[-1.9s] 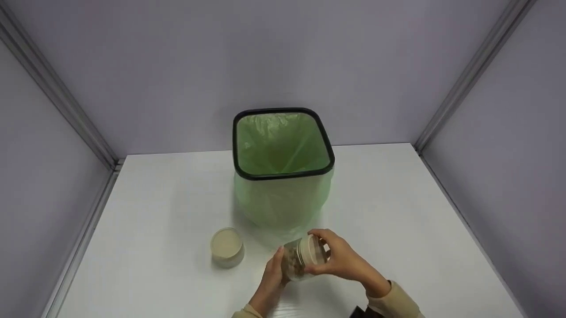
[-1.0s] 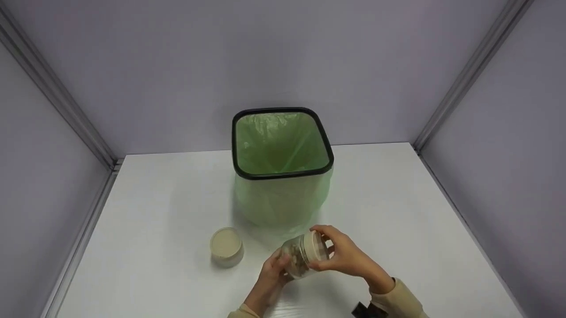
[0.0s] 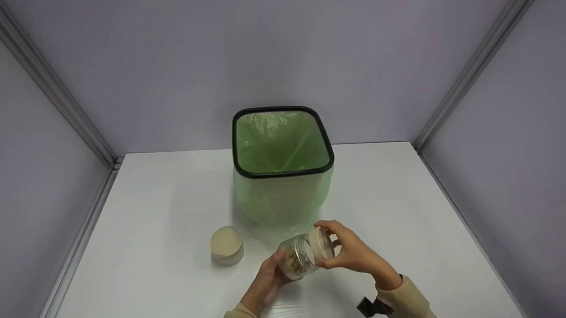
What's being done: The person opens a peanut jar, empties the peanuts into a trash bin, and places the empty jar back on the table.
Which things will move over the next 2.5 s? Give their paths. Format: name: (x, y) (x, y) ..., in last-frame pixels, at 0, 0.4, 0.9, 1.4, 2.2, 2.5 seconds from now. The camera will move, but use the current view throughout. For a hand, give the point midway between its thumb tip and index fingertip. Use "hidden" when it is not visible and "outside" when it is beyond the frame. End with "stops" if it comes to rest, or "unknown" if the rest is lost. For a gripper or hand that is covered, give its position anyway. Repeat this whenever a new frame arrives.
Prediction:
clear plastic jar: (295, 257) (294, 256) (293, 253) (290, 252) stops
left hand: (290, 244) (286, 243) (282, 242) (278, 241) (275, 237) (274, 238)
right hand: (315, 241) (315, 239) (321, 235) (324, 234) stops

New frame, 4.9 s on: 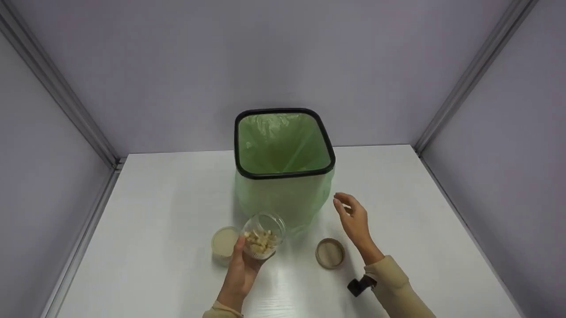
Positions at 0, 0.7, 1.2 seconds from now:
clear plastic jar: (263, 236) (253, 229) hidden
left hand: (251, 226) (240, 220) unknown
right hand: (335, 195) (338, 159) (332, 153)

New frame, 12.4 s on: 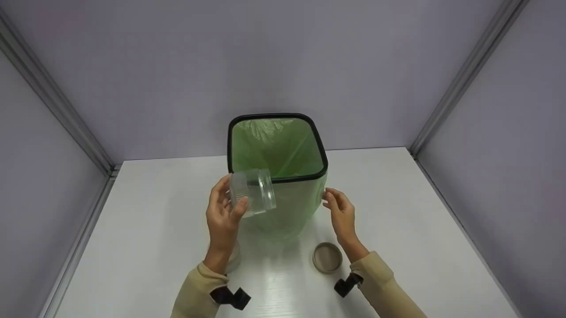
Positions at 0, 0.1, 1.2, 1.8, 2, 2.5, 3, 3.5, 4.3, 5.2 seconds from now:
clear plastic jar: hidden (253, 195) (265, 245) (271, 255) (272, 257) (273, 259) (273, 262) (276, 265) (281, 268) (281, 267)
beige jar lid: (326, 258) (326, 258) (323, 256) (322, 256) (322, 256) (319, 256) (312, 258) (309, 254) (301, 251) (301, 260)

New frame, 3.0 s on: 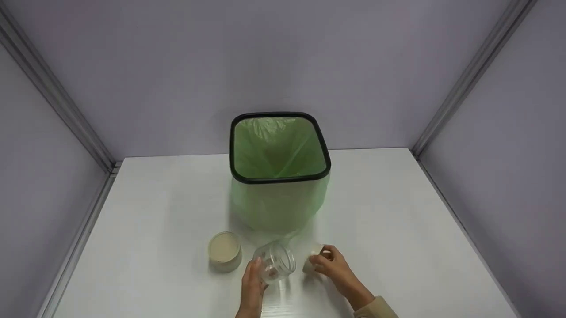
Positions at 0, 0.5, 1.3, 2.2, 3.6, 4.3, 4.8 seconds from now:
clear plastic jar: (274, 262) (277, 265) (282, 268) (282, 267) (284, 256) (288, 247) (289, 243)
beige jar lid: (313, 259) (310, 254) (302, 252) (302, 261) (301, 255) (304, 245) (304, 242)
left hand: (262, 252) (265, 255) (271, 258) (270, 257) (276, 247) (280, 237) (281, 233)
right hand: (315, 250) (311, 245) (307, 244) (299, 257) (299, 249) (301, 232) (302, 227)

